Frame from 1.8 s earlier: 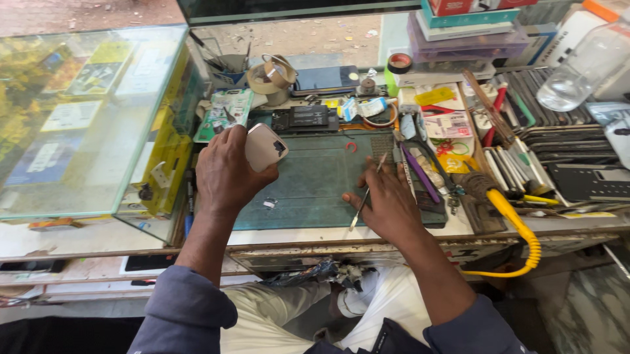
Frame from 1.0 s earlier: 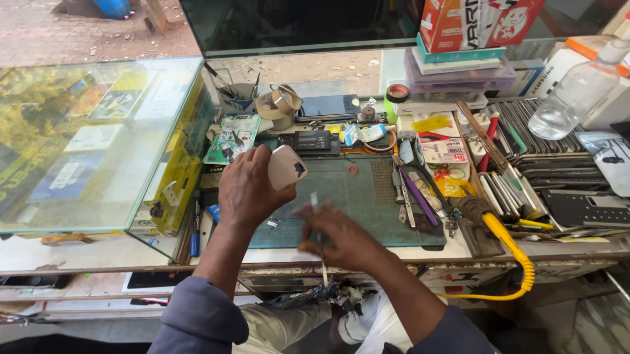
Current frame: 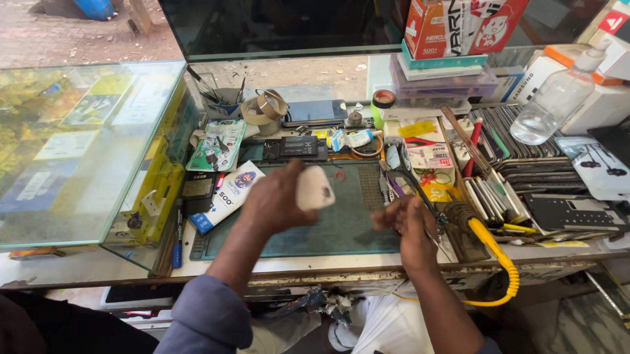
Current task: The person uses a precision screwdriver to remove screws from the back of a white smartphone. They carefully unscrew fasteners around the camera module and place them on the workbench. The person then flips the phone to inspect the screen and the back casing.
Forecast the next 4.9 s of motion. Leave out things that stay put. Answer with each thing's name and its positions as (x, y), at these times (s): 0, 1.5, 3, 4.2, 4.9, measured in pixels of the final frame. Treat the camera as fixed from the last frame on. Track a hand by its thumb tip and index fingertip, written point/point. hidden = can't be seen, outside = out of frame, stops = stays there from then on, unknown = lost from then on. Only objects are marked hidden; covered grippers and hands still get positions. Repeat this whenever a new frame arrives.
pale pink-white smartphone: (313, 189) (336, 205) stops
thin metal precision tool: (421, 228) (426, 233) (398, 237) (390, 240) (389, 240)
left hand: (315, 215)/(301, 170) (348, 225)/(351, 190) (336, 221)/(317, 193) (345, 230)/(326, 193) (339, 223)/(320, 193)
right hand: (418, 201)/(393, 211) (431, 209)/(392, 205) (372, 222)/(376, 215) stops

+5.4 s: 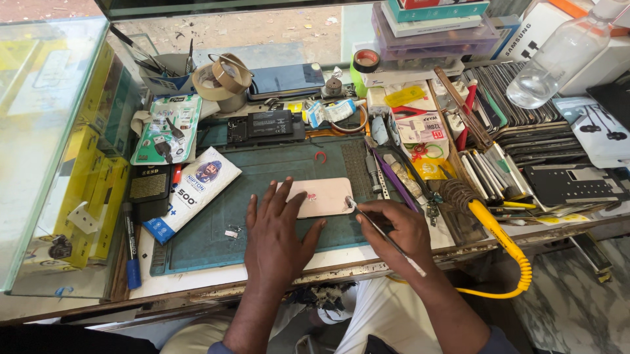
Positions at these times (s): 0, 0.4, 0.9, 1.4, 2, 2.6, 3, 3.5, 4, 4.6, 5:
thin metal precision tool: (386, 237) (392, 234) (397, 226) (395, 231) (375, 192) (361, 176) (361, 181) (377, 172) (375, 181) (346, 227) (373, 221)
left hand: (320, 222)/(302, 194) (318, 222)/(292, 184) (311, 215)/(305, 172) (311, 218)/(311, 168) (290, 229)/(275, 201) (282, 221)/(271, 206) (282, 220)/(262, 199) (284, 220)/(270, 204) (298, 245)/(271, 196) (313, 252)/(248, 190) (309, 237)/(256, 183)
right hand: (360, 220)/(362, 206) (366, 218)/(361, 203) (365, 212)/(365, 200) (363, 217)/(363, 205) (357, 195)/(352, 189) (332, 193)/(331, 195) (332, 197)/(330, 197) (346, 183)/(344, 182) (346, 187)/(341, 182) (318, 220)/(311, 197) (351, 195)/(344, 185)

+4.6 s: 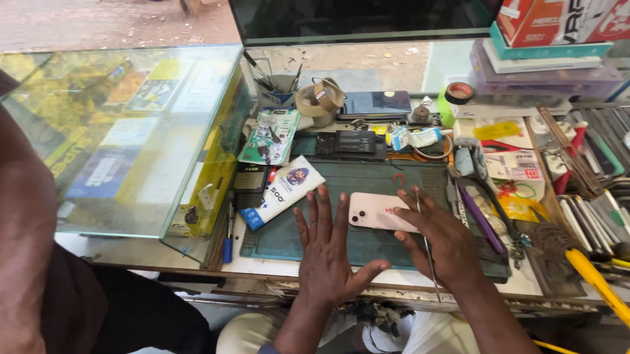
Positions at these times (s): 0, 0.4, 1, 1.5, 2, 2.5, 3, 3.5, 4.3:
thin metal precision tool: (427, 246) (457, 245) (469, 241) (471, 245) (467, 224) (480, 258) (466, 256) (457, 258) (460, 259)
left hand: (390, 263)/(339, 194) (385, 248)/(346, 189) (374, 244)/(358, 212) (362, 239)/(353, 243) (365, 238)/(358, 232) (381, 239)/(374, 226) (422, 235)/(404, 191) stops
right hand: (398, 234)/(396, 210) (436, 215)/(430, 204) (450, 204)/(438, 199) (457, 208)/(436, 199) (453, 205)/(456, 194) (455, 220)/(449, 207) (442, 234)/(445, 224) (434, 239)/(439, 225) (438, 238)/(440, 227)

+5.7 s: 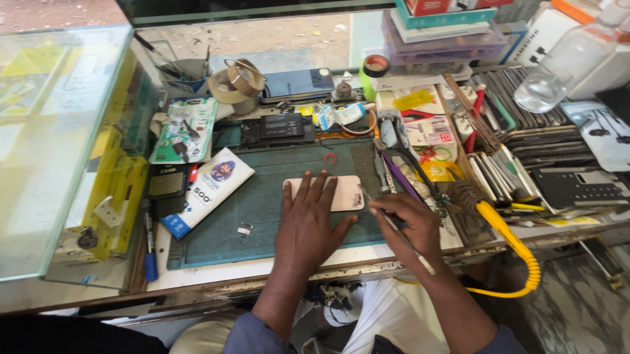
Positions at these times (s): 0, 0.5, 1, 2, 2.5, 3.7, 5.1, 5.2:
thin metal precision tool: (399, 232) (407, 219) (405, 227) (427, 230) (440, 231) (505, 240) (405, 224) (400, 221)
left hand: (354, 218)/(331, 177) (355, 217)/(331, 179) (352, 217)/(331, 178) (354, 215)/(331, 177) (353, 220)/(330, 181) (353, 218)/(327, 186) (339, 244)/(336, 224) (334, 247)/(326, 223)
right hand: (374, 213)/(373, 201) (374, 209)/(374, 201) (373, 217)/(371, 208) (400, 211)/(395, 203) (405, 209)/(396, 192) (465, 214)/(442, 206) (382, 207)/(376, 202) (376, 208)/(372, 199)

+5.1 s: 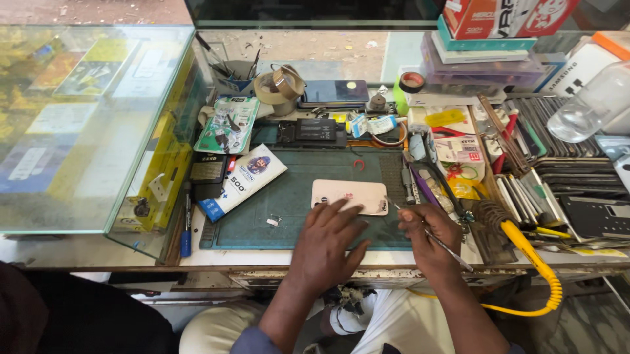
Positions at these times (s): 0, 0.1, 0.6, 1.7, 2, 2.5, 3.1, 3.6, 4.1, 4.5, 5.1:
thin metal precision tool: (430, 234) (426, 230) (427, 235) (387, 214) (387, 213) (388, 217) (390, 222) (390, 217) (393, 214) (403, 218) (427, 218)
left hand: (365, 244)/(363, 225) (360, 246)/(354, 223) (368, 259)/(356, 230) (371, 268)/(360, 230) stops
right hand: (408, 214)/(403, 210) (403, 215)/(400, 206) (404, 212)/(396, 201) (365, 222)/(373, 194) (365, 223)/(374, 194) (365, 224)/(373, 194) (368, 222)/(375, 194) (367, 221)/(375, 192) (374, 218)/(378, 192) (388, 206)/(387, 191) (410, 201)/(407, 188)

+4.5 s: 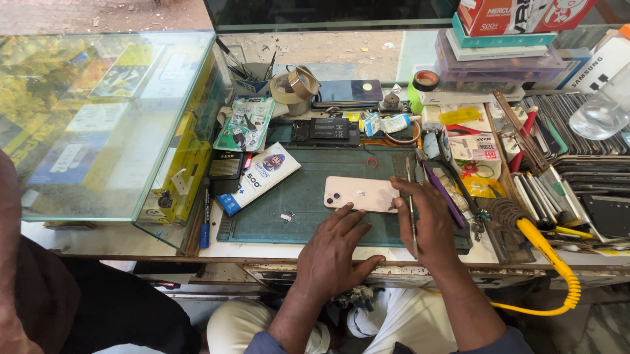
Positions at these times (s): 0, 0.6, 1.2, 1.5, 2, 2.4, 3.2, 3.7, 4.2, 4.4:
thin metal precision tool: (411, 210) (436, 211) (424, 215) (441, 220) (445, 233) (437, 233) (428, 234) stops
left hand: (378, 260)/(367, 224) (378, 259)/(365, 225) (393, 269)/(367, 196) (388, 260)/(363, 201) (385, 225)/(370, 181) (395, 214)/(371, 163) (393, 211)/(371, 170) stops
right hand: (397, 199)/(395, 183) (419, 193)/(416, 181) (405, 203)/(405, 187) (423, 196)/(420, 180) (415, 207)/(415, 194) (412, 215)/(414, 203) stops

